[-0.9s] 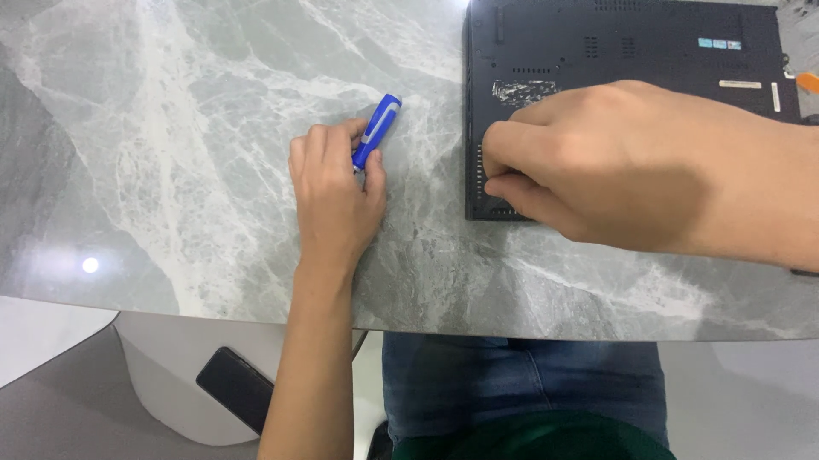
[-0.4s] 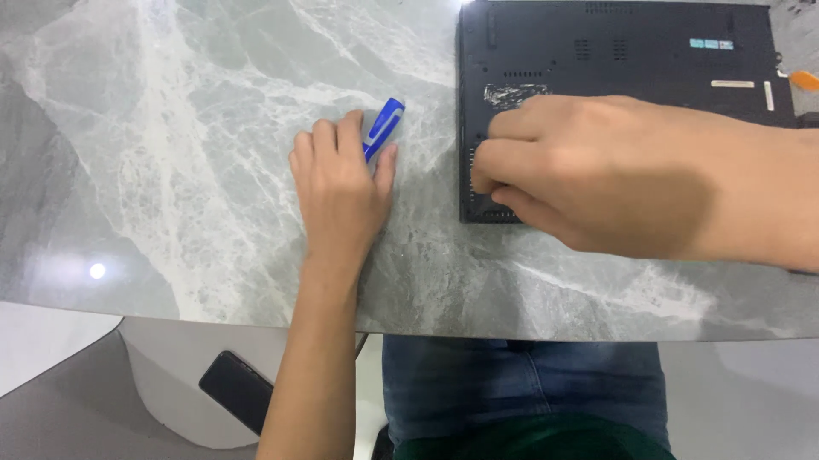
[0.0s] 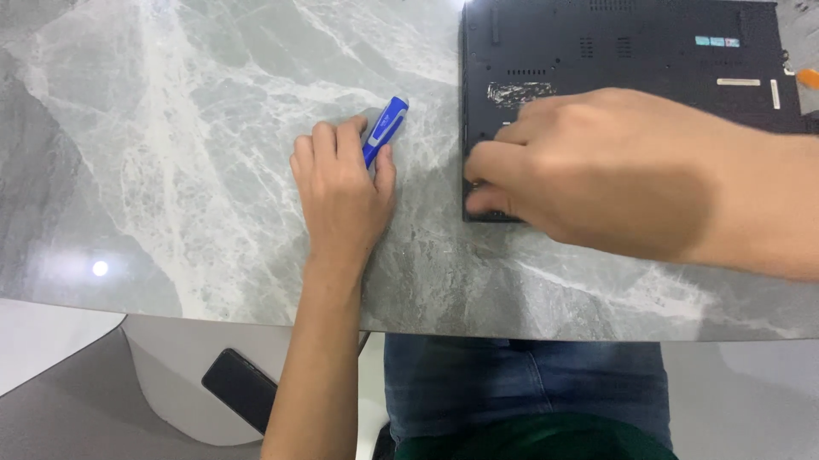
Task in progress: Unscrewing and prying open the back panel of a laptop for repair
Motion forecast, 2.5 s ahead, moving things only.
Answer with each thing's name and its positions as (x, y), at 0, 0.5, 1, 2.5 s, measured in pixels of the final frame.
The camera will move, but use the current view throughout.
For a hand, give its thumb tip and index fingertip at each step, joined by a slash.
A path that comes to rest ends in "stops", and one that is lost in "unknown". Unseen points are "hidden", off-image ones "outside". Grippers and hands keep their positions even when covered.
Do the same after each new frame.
left hand: (385, 148)/(365, 127) (382, 148)/(364, 127) (383, 147)/(364, 126) (564, 298)/(538, 292)
right hand: (480, 219)/(513, 187) (519, 202)/(511, 177) (535, 176)/(459, 201) (660, 287)/(642, 265)

